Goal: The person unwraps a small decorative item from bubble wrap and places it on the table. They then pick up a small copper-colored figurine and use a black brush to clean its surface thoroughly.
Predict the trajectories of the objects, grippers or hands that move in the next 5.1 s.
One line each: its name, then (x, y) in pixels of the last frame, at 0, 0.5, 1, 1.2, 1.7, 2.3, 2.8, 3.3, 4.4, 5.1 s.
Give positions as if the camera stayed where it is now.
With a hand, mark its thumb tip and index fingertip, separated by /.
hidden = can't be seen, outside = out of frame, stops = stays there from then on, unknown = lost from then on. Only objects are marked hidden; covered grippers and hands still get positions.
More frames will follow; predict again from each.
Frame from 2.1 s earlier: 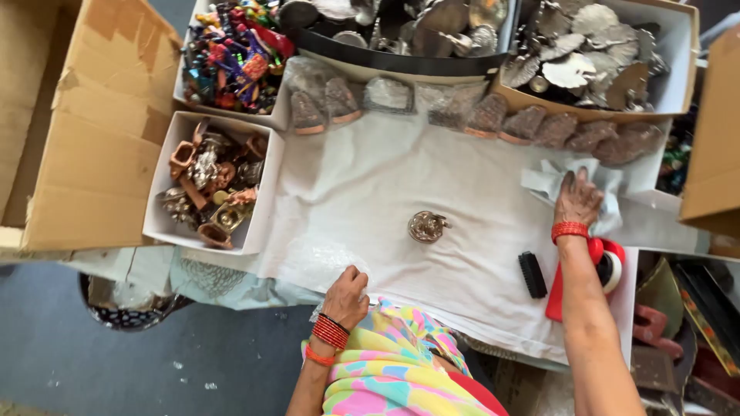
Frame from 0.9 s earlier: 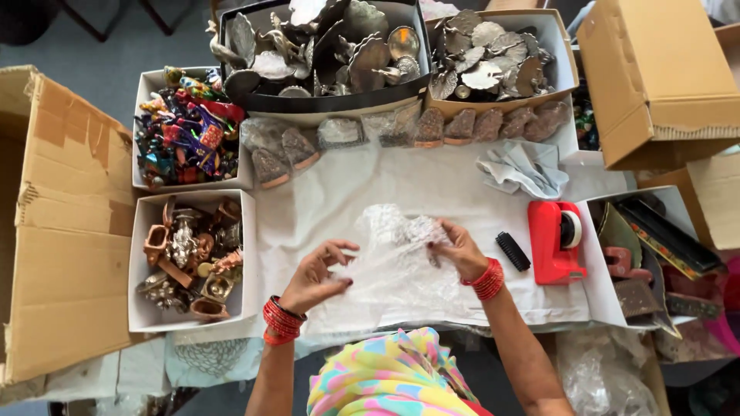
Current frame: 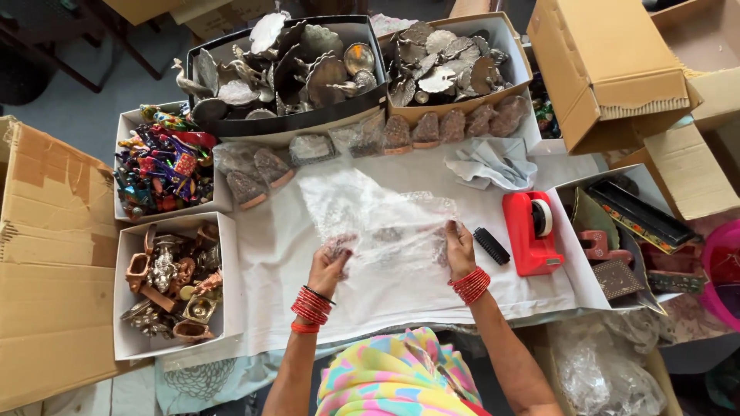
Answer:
clear bubble wrap sheet: (382, 225) (379, 231) (388, 249) (385, 261) (387, 274) (389, 237) (397, 252) (394, 254) (381, 250) (389, 235)
left hand: (353, 253)/(353, 236) (373, 263)/(367, 262) (358, 258)/(356, 251) (392, 295)/(384, 274) (395, 306)/(403, 306) (368, 312)/(361, 294) (391, 246)/(366, 214) (381, 251)/(382, 248) (360, 216)/(357, 215) (372, 185)/(364, 187)
right hand: (450, 220)/(435, 215) (435, 246)/(425, 223) (420, 252)/(415, 253) (418, 248)/(414, 260) (405, 262)/(405, 263) (434, 229)/(436, 228) (401, 264)/(404, 259) (399, 264)/(396, 261) (403, 273)/(398, 270) (423, 228)/(414, 236)

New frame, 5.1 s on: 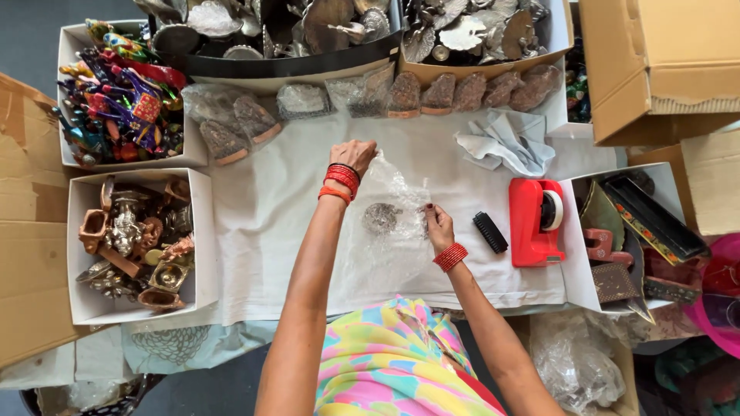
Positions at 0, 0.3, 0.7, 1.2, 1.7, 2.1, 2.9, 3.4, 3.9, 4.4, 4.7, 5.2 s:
clear bubble wrap sheet: (391, 208) (391, 214) (399, 226) (384, 219) (381, 219) (381, 224) (383, 218) (401, 205) (414, 182) (413, 180) (398, 171) (369, 209)
small copper-colored metal figurine: (380, 217) (380, 217) (380, 217) (380, 217) (380, 217) (380, 217) (383, 214) (407, 208) (426, 205) (428, 203) (412, 208) (381, 225)
left hand: (376, 151)/(367, 153) (378, 150)/(375, 137) (394, 226)/(385, 186) (368, 237)/(388, 198) (353, 206)/(366, 194) (361, 240)/(356, 188) (387, 228)/(381, 201) (404, 230)/(392, 181) (386, 237)/(400, 225) (400, 228)/(385, 214) (431, 241)/(384, 190) (393, 258)/(377, 196)
right hand: (428, 203)/(417, 210) (429, 198)/(421, 205) (429, 197)/(425, 207) (385, 237)/(398, 201) (395, 229)/(393, 195) (393, 245)/(404, 192) (387, 230)/(388, 199) (403, 241)/(400, 216) (419, 227)/(418, 211) (410, 229)/(415, 211) (398, 235)/(420, 206) (367, 293)/(395, 246)

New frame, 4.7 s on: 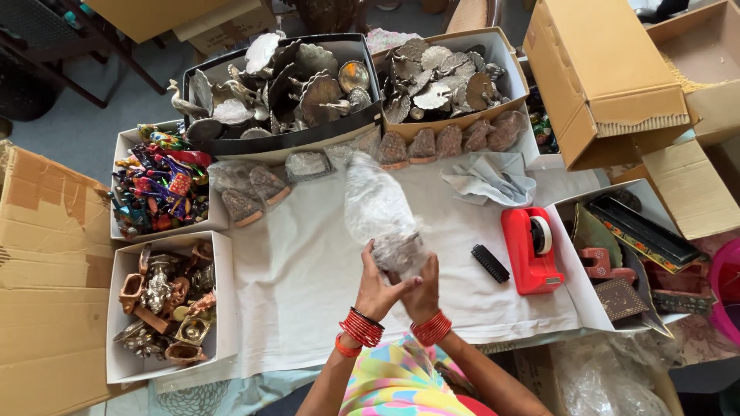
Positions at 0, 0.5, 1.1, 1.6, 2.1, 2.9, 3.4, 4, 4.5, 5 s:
clear bubble wrap sheet: (384, 222) (359, 255) (366, 314) (356, 278) (353, 258) (383, 274) (406, 253) (417, 244) (424, 262) (409, 260)
small copper-colored metal figurine: (398, 252) (369, 268) (363, 309) (344, 262) (343, 243) (386, 259) (415, 252) (419, 255) (422, 265) (404, 262)
left hand: (418, 281)/(372, 239) (384, 298)/(366, 244) (361, 342)/(376, 293) (347, 283)/(351, 244) (349, 262)/(362, 255) (381, 287)/(393, 269) (365, 268)/(362, 255) (413, 274)/(421, 248) (408, 298)/(433, 284) (397, 287)/(415, 276)
right hand: (389, 278)/(407, 251) (362, 333)/(383, 285) (406, 317)/(375, 283) (415, 288)/(392, 268) (377, 319)/(379, 287) (414, 290)/(404, 247) (426, 278)/(430, 230) (416, 273)/(417, 257) (437, 273)/(425, 259) (431, 288)/(421, 256)

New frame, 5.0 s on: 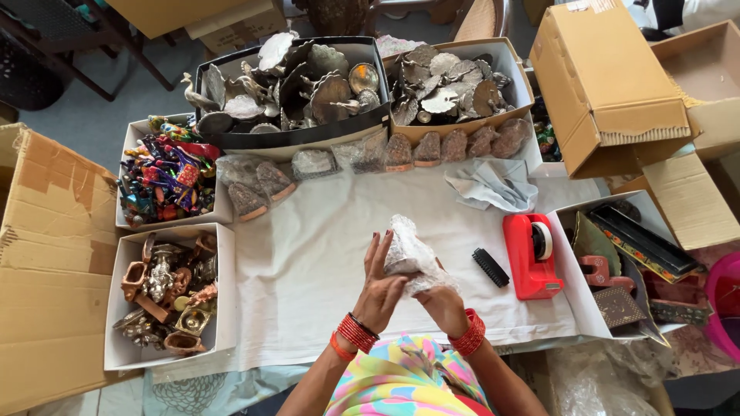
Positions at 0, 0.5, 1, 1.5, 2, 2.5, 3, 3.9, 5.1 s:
clear bubble wrap sheet: (413, 257) (415, 257) (403, 254) (395, 255) (391, 255) (383, 252) (386, 255) (401, 251) (402, 261)
small copper-colored metal figurine: (408, 258) (406, 249) (399, 254) (392, 255) (389, 257) (381, 254) (387, 258) (401, 254) (402, 263)
left hand: (401, 281)/(419, 271) (407, 274)/(401, 264) (406, 276)/(378, 225) (399, 283)/(379, 232) (400, 278)/(377, 235) (391, 270)/(361, 232) (394, 291)/(381, 243) (422, 305)/(383, 247) (397, 274)/(388, 250)
right hand: (433, 286)/(424, 254) (462, 277)/(423, 253) (419, 286)/(425, 258) (396, 293)/(404, 249) (386, 305)/(405, 259) (398, 284)/(399, 275) (409, 275)/(407, 272) (410, 269)/(413, 242) (441, 272)/(422, 257)

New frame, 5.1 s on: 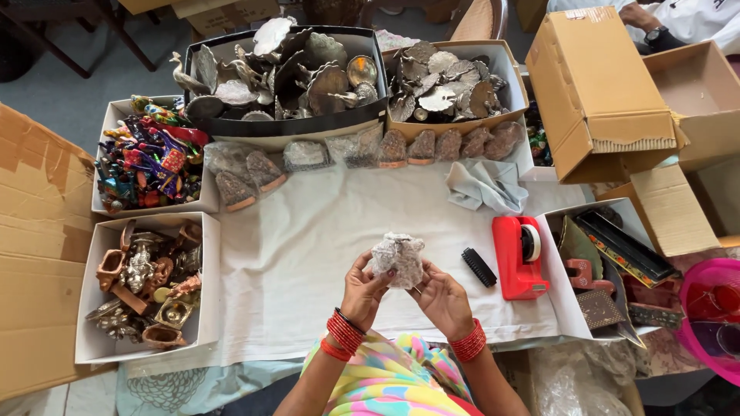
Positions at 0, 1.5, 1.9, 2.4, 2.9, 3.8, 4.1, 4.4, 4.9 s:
clear bubble wrap sheet: (397, 260) (411, 284) (409, 294) (413, 306) (407, 303) (396, 290) (411, 293) (407, 298) (395, 282)
small copper-colored metal figurine: (397, 262) (411, 285) (409, 295) (415, 309) (407, 305) (396, 291) (413, 295) (409, 301) (395, 283)
left hand: (391, 274)/(382, 249) (386, 276)/(394, 272) (380, 268)/(401, 279) (393, 285)/(403, 295) (389, 286)/(399, 297) (376, 275)/(395, 281) (388, 283)/(402, 291) (387, 281)/(402, 290) (374, 273)/(392, 272)
right hand: (435, 272)/(417, 257) (433, 275)/(414, 270) (426, 287)/(408, 279) (427, 280)/(405, 283) (426, 284)/(406, 283) (416, 289)/(401, 280) (423, 290)/(406, 282) (422, 293)/(405, 285) (414, 286)/(402, 277)

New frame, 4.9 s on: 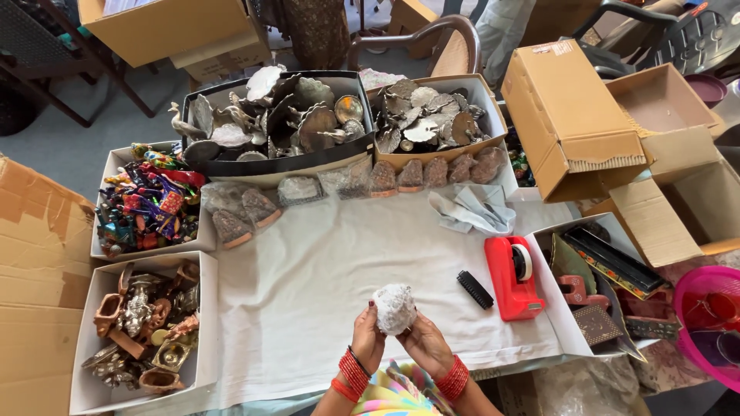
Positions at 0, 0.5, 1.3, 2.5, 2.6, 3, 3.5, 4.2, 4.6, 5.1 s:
clear bubble wrap sheet: (393, 309) (401, 308) (393, 300) (402, 305) (405, 306) (392, 295) (397, 304) (387, 295) (379, 282) (371, 286)
small copper-colored metal figurine: (393, 310) (403, 310) (393, 301) (405, 306) (408, 309) (392, 296) (397, 305) (387, 296) (379, 283) (370, 288)
left hand: (371, 301)/(389, 299) (379, 299)/(394, 299) (370, 292)/(386, 286) (384, 293)/(397, 290) (386, 292)/(398, 288) (370, 285)/(394, 281) (377, 289)/(397, 287) (358, 300)/(374, 283) (395, 305)/(376, 278) (381, 311)/(371, 287)

